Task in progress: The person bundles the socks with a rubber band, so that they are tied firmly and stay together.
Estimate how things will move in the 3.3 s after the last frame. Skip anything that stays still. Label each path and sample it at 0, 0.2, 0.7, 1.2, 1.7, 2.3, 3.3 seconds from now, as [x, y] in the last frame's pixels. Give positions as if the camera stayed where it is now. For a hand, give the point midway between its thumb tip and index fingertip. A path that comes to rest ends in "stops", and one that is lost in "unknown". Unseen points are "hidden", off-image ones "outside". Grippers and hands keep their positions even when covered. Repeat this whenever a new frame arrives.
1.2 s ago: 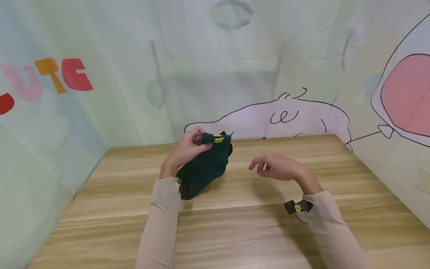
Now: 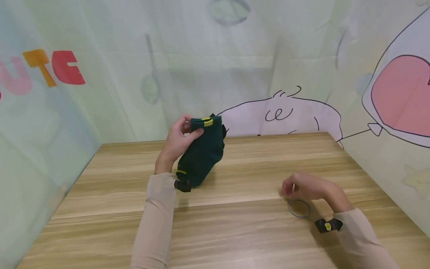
blue rubber band: [299, 208] [299, 208] [299, 208] [298, 210] [294, 207] [280, 186] [260, 158]
right hand: [277, 197] [279, 200] [281, 203] [281, 203] [277, 196] [272, 176] [252, 148]

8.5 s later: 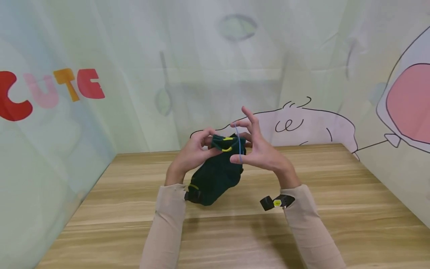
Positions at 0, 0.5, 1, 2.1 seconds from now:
blue rubber band: [239, 144] [237, 146] [236, 148] [228, 152]
left hand: [214, 145] [212, 144] [217, 144] [230, 153]
right hand: [228, 131] [227, 134] [225, 134] [216, 143]

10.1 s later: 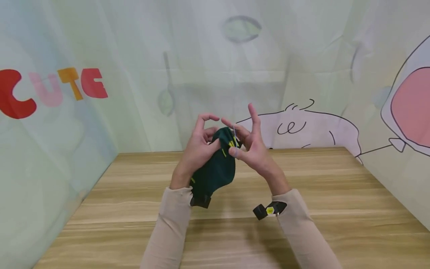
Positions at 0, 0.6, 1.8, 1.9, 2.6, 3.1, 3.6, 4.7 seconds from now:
stack of dark green socks: [216, 167] [217, 172] [208, 166] [210, 165] [223, 170] [218, 171] [215, 172] [210, 179]
blue rubber band: [234, 139] [229, 146] [217, 146] [220, 144] [230, 143] [227, 145] [226, 147] [228, 157]
left hand: [214, 129] [219, 136] [206, 125] [207, 127] [219, 137] [218, 138] [217, 140] [221, 149]
right hand: [233, 125] [223, 131] [216, 135] [219, 133] [228, 127] [226, 134] [227, 145] [224, 154]

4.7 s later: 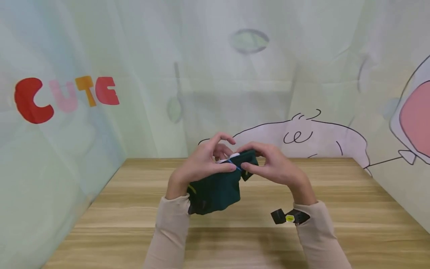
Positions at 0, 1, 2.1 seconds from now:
stack of dark green socks: [217, 185] [239, 175] [233, 181]
blue rubber band: [234, 164] [263, 153] [259, 170]
left hand: [228, 156] [216, 162] [210, 163]
right hand: [231, 161] [262, 149] [252, 161]

